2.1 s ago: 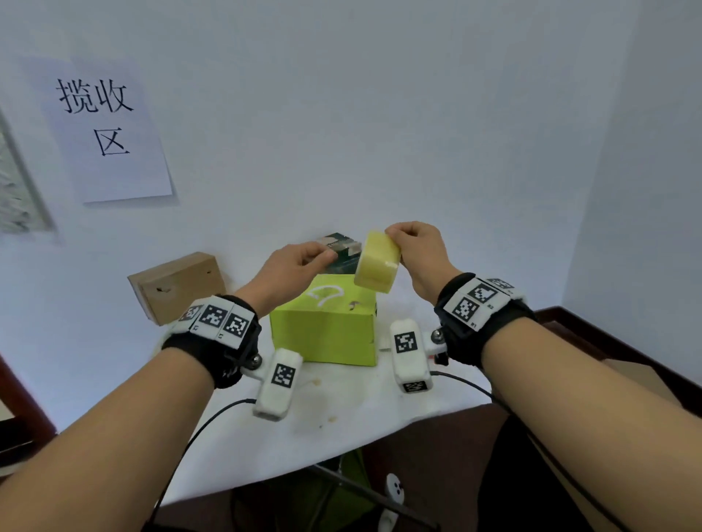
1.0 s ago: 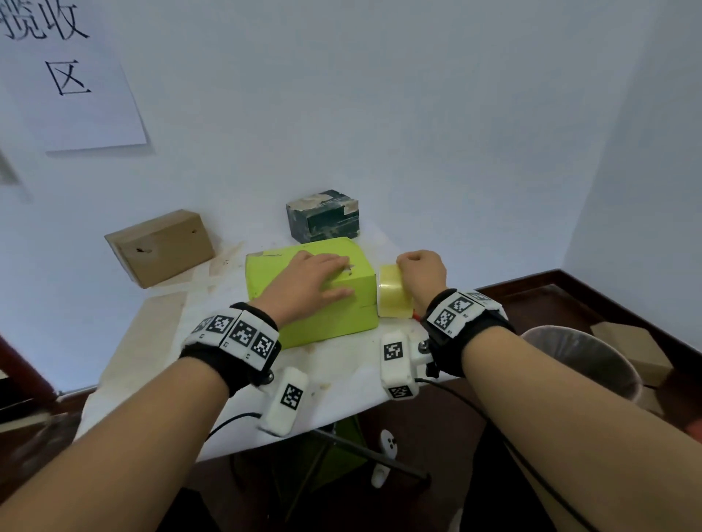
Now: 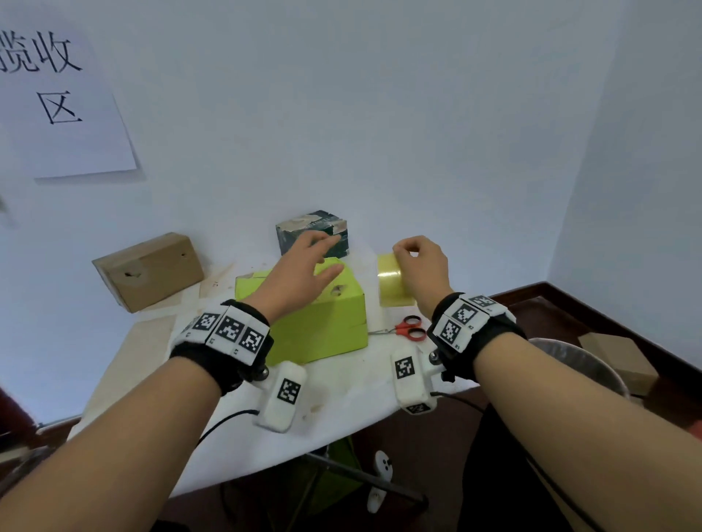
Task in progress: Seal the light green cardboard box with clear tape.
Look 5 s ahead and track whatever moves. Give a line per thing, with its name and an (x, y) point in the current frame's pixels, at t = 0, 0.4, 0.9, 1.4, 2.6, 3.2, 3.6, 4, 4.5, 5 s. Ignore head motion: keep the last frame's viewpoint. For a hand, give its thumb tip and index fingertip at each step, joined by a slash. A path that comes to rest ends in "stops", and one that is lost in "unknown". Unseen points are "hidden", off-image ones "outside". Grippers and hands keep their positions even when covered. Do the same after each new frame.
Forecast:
roll of yellowish clear tape: (394, 280) (371, 263) (364, 266) (374, 280) (355, 344) (353, 335) (351, 336) (352, 338) stops
left hand: (343, 262)/(342, 234) (361, 232)/(363, 231) (350, 237)/(348, 243) (350, 238)/(348, 243) (329, 264)/(324, 269) (332, 266)/(328, 271) (331, 268)/(326, 273) (333, 273)/(327, 277) (332, 275)/(327, 278) (323, 274)/(322, 272)
right hand: (400, 244)/(395, 243) (366, 222)/(363, 224) (346, 251)/(341, 260) (352, 254)/(348, 275) (346, 306)/(335, 336) (347, 301)/(332, 330) (346, 302)/(331, 329) (348, 305)/(333, 329) (348, 307)/(336, 332) (347, 310)/(335, 333)

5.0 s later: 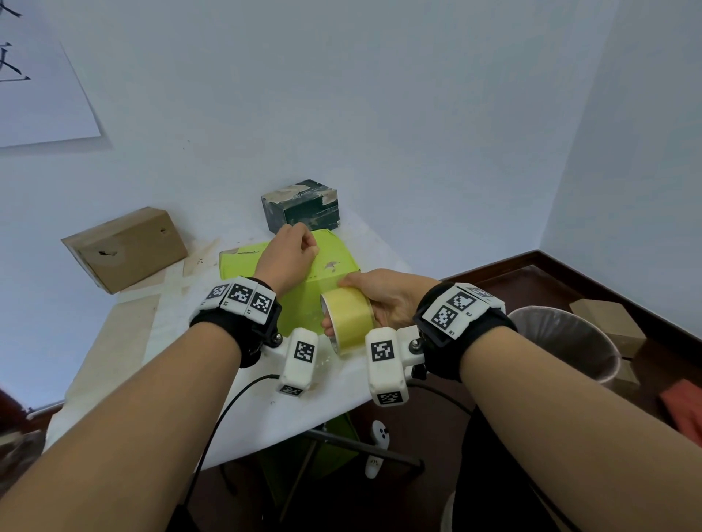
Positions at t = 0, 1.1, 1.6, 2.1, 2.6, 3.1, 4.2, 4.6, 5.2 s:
left hand: (315, 246)/(313, 244) (328, 279)/(343, 259) (327, 278)/(339, 250) (322, 275)/(332, 250) (323, 282)/(340, 261) (311, 271)/(327, 255) (311, 280)/(328, 263) stops

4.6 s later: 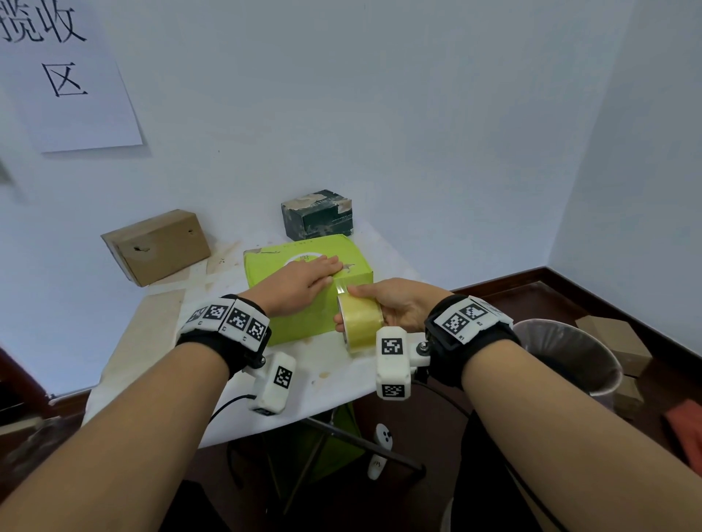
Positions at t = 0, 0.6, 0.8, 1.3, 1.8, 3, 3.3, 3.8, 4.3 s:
light green cardboard box: (308, 287) (308, 287) (308, 287) (308, 287) (308, 287) (308, 287) (308, 287) (320, 263) (317, 264)
red-handled scissors: hidden hidden hidden hidden hidden (406, 288) (391, 240) (350, 229) (348, 232)
left hand: (328, 278)/(343, 263) (326, 278)/(342, 263) (326, 278)/(341, 264) (327, 279)/(341, 263) (329, 274)/(342, 263) (334, 263)/(343, 261) (322, 284)/(342, 260) (314, 271)/(338, 252) (310, 277)/(318, 286)
right hand: (347, 288)/(342, 305) (346, 290)/(343, 308) (346, 292)/(342, 309) (347, 295)/(343, 313) (346, 300)/(343, 324) (406, 297)/(414, 296) (388, 252)/(393, 243) (348, 233)/(346, 233) (345, 240)/(345, 234)

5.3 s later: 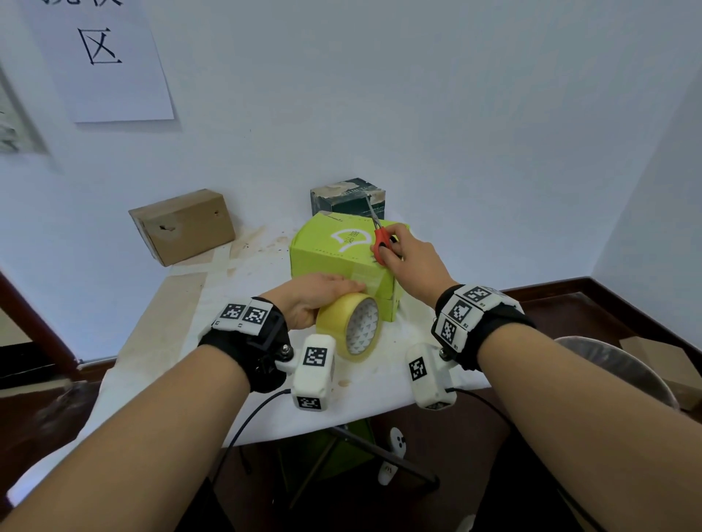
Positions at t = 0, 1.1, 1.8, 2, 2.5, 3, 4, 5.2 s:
red-handled scissors: (381, 236) (384, 237) (394, 260) (410, 292) (399, 292) (403, 295) (403, 297) (395, 298)
right hand: (378, 248)/(379, 239) (381, 244)/(380, 236) (385, 265)/(395, 283) (393, 299)/(410, 319) (386, 299)/(402, 313) (398, 308)/(404, 314) (388, 308)/(405, 315) (384, 303)/(396, 313)

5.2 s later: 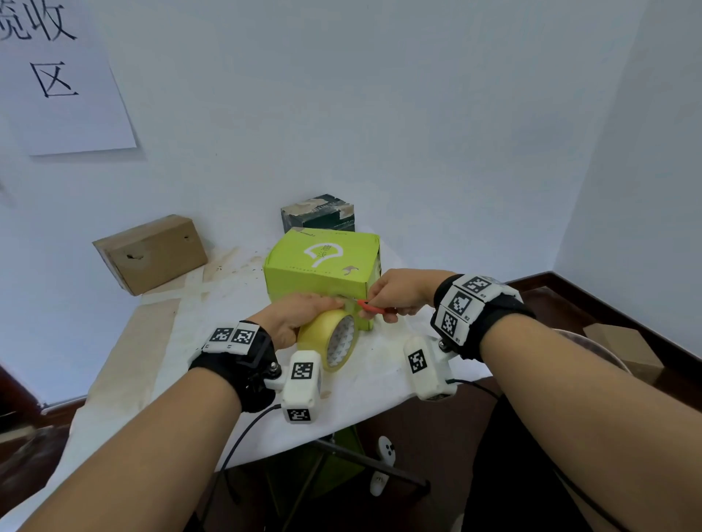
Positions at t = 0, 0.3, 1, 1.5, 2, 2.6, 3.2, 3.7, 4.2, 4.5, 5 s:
roll of yellowish clear tape: (329, 339) (323, 342) (322, 342) (317, 346) (246, 345) (252, 340) stops
red-handled scissors: (369, 307) (362, 307) (356, 308) (361, 315) (416, 333) (390, 327) stops
left hand: (345, 303)/(345, 308) (340, 306)/(342, 309) (342, 305)/(343, 310) (334, 309)/(335, 311) (263, 310)/(266, 316) (269, 277)/(263, 293) (315, 272)/(323, 261) (317, 275)/(323, 263) stops
right hand: (358, 313)/(370, 321) (350, 315)/(367, 321) (345, 317)/(358, 324) (351, 327)/(361, 331) (408, 338)/(423, 343) (399, 300)/(405, 300) (342, 260)/(339, 259) (330, 274)/(337, 258) (330, 281)/(340, 265) (329, 282)/(340, 263) (330, 289)/(337, 260)

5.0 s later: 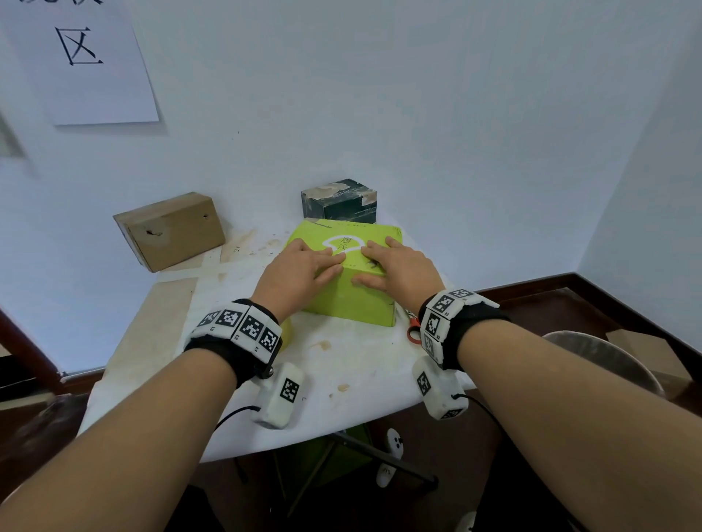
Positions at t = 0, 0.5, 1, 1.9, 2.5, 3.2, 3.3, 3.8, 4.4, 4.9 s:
light green cardboard box: (344, 272) (345, 271) (345, 268) (342, 269) (361, 210) (368, 242) (376, 257) (379, 266) (371, 257) (355, 231)
left hand: (339, 266)/(345, 252) (339, 264)/(345, 251) (337, 265)/(344, 251) (307, 242)/(290, 217) (301, 235)/(314, 186) (329, 231)/(317, 178) (333, 232)/(327, 197) (340, 237)/(330, 229) (321, 221)/(315, 221) (304, 248)/(303, 222)
right hand: (353, 277)/(360, 248) (362, 274)/(361, 244) (371, 255)/(395, 225) (381, 246)/(389, 269) (433, 198)/(407, 225) (429, 217)/(420, 224) (430, 215)/(429, 215) (426, 224)/(432, 220) (423, 228)/(429, 241) (408, 229)/(419, 236)

